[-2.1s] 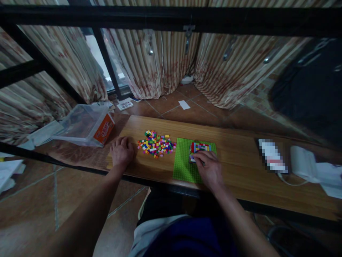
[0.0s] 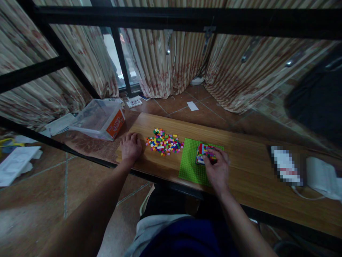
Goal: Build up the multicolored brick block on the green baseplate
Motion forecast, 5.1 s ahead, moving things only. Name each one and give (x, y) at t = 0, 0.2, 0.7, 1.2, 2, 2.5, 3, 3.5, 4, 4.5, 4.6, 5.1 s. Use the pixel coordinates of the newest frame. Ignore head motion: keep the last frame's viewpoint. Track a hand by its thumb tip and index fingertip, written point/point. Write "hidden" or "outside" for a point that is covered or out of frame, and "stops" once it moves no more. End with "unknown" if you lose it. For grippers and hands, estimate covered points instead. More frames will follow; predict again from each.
small toy brick: hidden hidden (179, 146) (177, 145) (188, 160) (201, 158) stops
right hand: (206, 156)/(207, 150) (201, 156)/(200, 151) (181, 148)/(177, 145) (179, 148)/(176, 147) (190, 162)/(184, 160) (203, 158)/(199, 157) (200, 158)/(196, 156) (202, 158)/(197, 156) (202, 158)/(199, 157) stops

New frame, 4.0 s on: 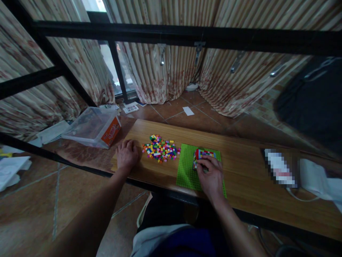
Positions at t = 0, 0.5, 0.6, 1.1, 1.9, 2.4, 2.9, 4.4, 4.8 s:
right hand: (199, 164)/(196, 163) (200, 164)/(197, 165) (200, 164)/(197, 165) (199, 163)/(197, 163) (195, 156)/(202, 149) (195, 156)/(201, 149) (203, 156)/(201, 150) (196, 142)/(199, 136) (191, 145)/(196, 140)

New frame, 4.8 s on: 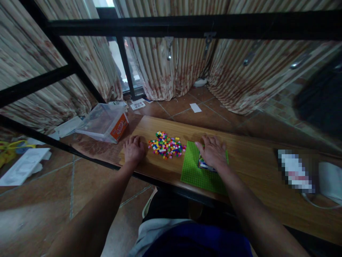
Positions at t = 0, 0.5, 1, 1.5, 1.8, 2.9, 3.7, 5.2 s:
small toy brick: hidden hidden (177, 149) (178, 149) (179, 147) (191, 167) (224, 168) (230, 167)
right hand: (197, 142)/(203, 137) (199, 143)/(202, 139) (178, 150)/(177, 147) (179, 150)/(175, 150) (180, 148)/(176, 149) (192, 168)/(188, 167) (224, 167)/(223, 166) (233, 166)/(229, 166)

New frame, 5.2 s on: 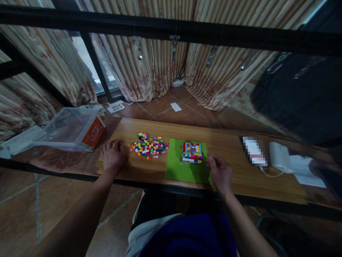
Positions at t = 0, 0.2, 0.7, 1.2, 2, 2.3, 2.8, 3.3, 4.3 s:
small toy brick: (208, 158) (204, 154) (200, 155) (199, 154) hidden hidden hidden hidden hidden
small magenta toy brick: hidden hidden hidden hidden hidden (164, 153) (163, 156) (159, 160) (162, 157)
right hand: (210, 157)/(207, 157) (204, 153)/(202, 154) (201, 154)/(198, 154) (201, 154)/(198, 153) (169, 161)/(163, 160) (164, 156)/(162, 154) (164, 159)/(162, 160) (159, 162)/(157, 162) (162, 158)/(161, 158)

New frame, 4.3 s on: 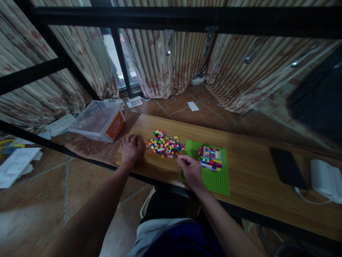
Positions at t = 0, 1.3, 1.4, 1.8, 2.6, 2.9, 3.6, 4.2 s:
small magenta toy brick: (178, 158) (185, 162) (192, 166) (222, 167) (218, 164) (218, 164) (222, 162) hidden
right hand: (178, 159)/(177, 159) (186, 164)/(182, 162) (193, 169)/(189, 167) (223, 168)/(220, 167) (219, 166)/(219, 165) (218, 166)/(219, 165) (222, 161)/(220, 162) (224, 164)/(224, 161)

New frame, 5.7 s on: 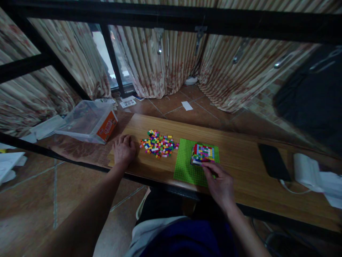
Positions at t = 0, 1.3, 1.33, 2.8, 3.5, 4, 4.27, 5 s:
small magenta toy brick: (202, 163) (211, 163) (211, 163) (212, 162) hidden hidden hidden hidden
right hand: (205, 167)/(201, 165) (212, 163)/(213, 163) (213, 163)/(213, 163) (213, 160)/(213, 163) (200, 159)/(197, 158) (172, 156)/(166, 157) (172, 157)/(168, 158) (171, 156)/(167, 155)

